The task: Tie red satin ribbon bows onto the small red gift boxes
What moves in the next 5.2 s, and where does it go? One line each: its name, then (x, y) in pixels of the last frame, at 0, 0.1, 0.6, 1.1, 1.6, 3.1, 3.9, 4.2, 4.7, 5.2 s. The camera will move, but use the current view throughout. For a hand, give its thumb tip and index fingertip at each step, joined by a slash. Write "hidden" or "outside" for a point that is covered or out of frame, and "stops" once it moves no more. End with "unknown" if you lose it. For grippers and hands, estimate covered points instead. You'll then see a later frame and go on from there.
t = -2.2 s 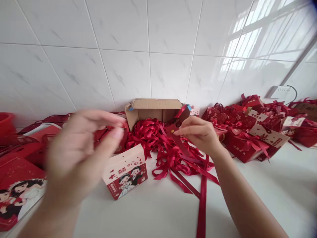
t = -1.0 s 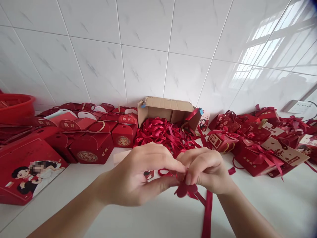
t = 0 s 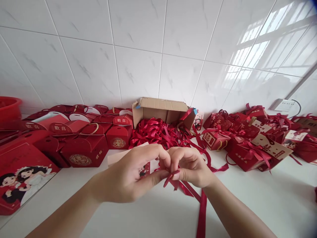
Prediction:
red wedding gift box with cream flap: (139, 168) (139, 168) (139, 168) (134, 163) (162, 152) (167, 163) (176, 165) (169, 173) (172, 174) (169, 179)
red satin ribbon with gold fastener: (172, 178) (172, 180) (169, 170) (170, 160) (168, 164) (174, 153) (151, 157) (127, 181) (153, 205) (151, 189)
left hand: (164, 171)/(166, 174) (164, 173)/(165, 178) (167, 162)/(164, 167) (134, 152)/(137, 139) (159, 149)/(160, 124) (167, 156)/(175, 154) (145, 161)/(143, 166) (123, 181)/(135, 163) (155, 184)/(173, 193) (168, 176)/(174, 167)
right hand: (170, 182)/(174, 177) (171, 183)/(175, 178) (171, 170)/(174, 172) (174, 157)/(178, 157) (170, 157)/(173, 158) (178, 153)/(187, 148) (179, 155)/(190, 151) (174, 178)/(181, 179) (176, 195)/(182, 194) (180, 193)/(191, 190)

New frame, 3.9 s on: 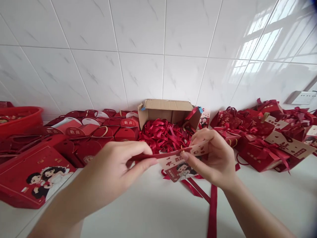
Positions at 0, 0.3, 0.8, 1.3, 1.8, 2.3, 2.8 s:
red wedding gift box with cream flap: (181, 164) (174, 172) (177, 172) (174, 177) (174, 174) (177, 164) (179, 159)
red satin ribbon with gold fastener: (156, 156) (134, 179) (159, 202) (157, 187) (158, 181) (163, 197) (169, 198)
left hand: (151, 160)/(150, 165) (130, 179)/(140, 162) (161, 182)/(178, 191) (173, 175)/(179, 166) (172, 169)/(180, 164) (164, 184)/(183, 183) (173, 188)/(192, 172)
right hand: (184, 154)/(195, 150) (180, 177)/(186, 177) (182, 193)/(187, 192) (186, 191)/(196, 188) (184, 186)/(194, 180) (189, 180)/(192, 188) (193, 179)/(200, 195)

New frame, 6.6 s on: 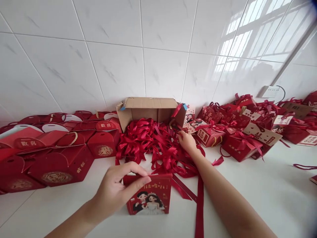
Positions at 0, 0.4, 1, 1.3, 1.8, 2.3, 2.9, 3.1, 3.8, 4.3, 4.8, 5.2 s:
red satin ribbon with gold fastener: hidden hidden hidden hidden hidden (182, 124) (173, 134) (165, 135) (173, 174) (160, 184) (156, 223) (196, 199)
left hand: (145, 174)/(144, 176) (142, 177)/(141, 174) (143, 176)/(142, 175) (143, 176)/(140, 173) (144, 175)/(140, 173) (157, 155)/(154, 153) (162, 156)/(159, 159) (152, 156)/(149, 160) (153, 177)/(161, 175) (149, 181)/(159, 179) (157, 196)/(155, 214) (140, 178)/(144, 155)
right hand: (179, 135)/(177, 135) (184, 139)/(186, 140) (184, 143)/(185, 141) (191, 146)/(188, 145) (191, 154)/(188, 153) (187, 125)/(187, 125) (187, 126)/(178, 126) (191, 115)/(186, 119) (162, 182)/(164, 177) (167, 184)/(161, 197) (164, 215)/outside (197, 200)/(199, 207)

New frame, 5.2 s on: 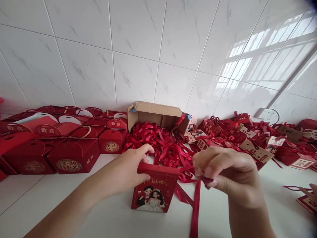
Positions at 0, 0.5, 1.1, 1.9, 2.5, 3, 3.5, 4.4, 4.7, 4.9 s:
red gift box with bride and groom print: (155, 188) (166, 163) (168, 167) (174, 161) (176, 170) (177, 178) (178, 170) (177, 168) (178, 166) (180, 165)
red satin ribbon with gold fastener: (204, 178) (172, 171) (170, 150) (159, 151) (139, 190) (162, 212) (163, 191) (168, 195) (170, 199) (171, 203)
left hand: (149, 172)/(153, 153) (160, 142)/(155, 138) (163, 148)/(160, 152) (158, 158)/(150, 153) unknown
right hand: (204, 181)/(207, 181) (170, 163)/(172, 163) (171, 153)/(172, 152) (181, 153)/(190, 148) (183, 181)/(189, 169) (187, 198)/(194, 197) (185, 189)/(194, 180) (187, 184)/(194, 187) (187, 179)/(195, 185) (191, 183)/(201, 192)

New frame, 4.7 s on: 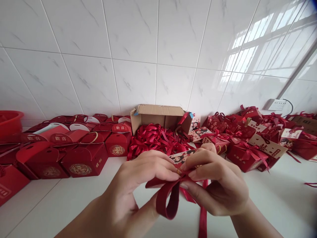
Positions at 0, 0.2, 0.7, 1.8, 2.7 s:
red gift box with bride and groom print: (178, 165) (181, 165) (183, 163) (188, 160) (191, 172)
red satin ribbon with gold fastener: (168, 198) (169, 201) (170, 205) (172, 209) (179, 141)
left hand: (170, 199)/(191, 188) (168, 211)/(185, 183) (164, 219)/(190, 193) (164, 212)/(191, 197) (167, 170)/(168, 140)
right hand: (186, 178)/(192, 184) (190, 182)/(198, 191) (193, 183)/(200, 198) (198, 182)/(204, 199) (189, 150)/(197, 147)

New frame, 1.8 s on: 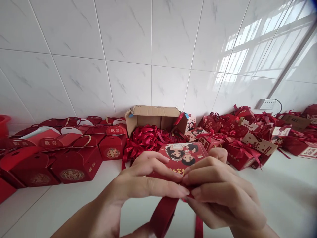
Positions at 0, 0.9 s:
red gift box with bride and groom print: (181, 162) (185, 173)
red satin ribbon with gold fastener: (164, 213) (173, 143)
left hand: (156, 216)/(183, 199) (161, 173)/(162, 141)
right hand: (190, 183)/(196, 201) (183, 151)/(190, 148)

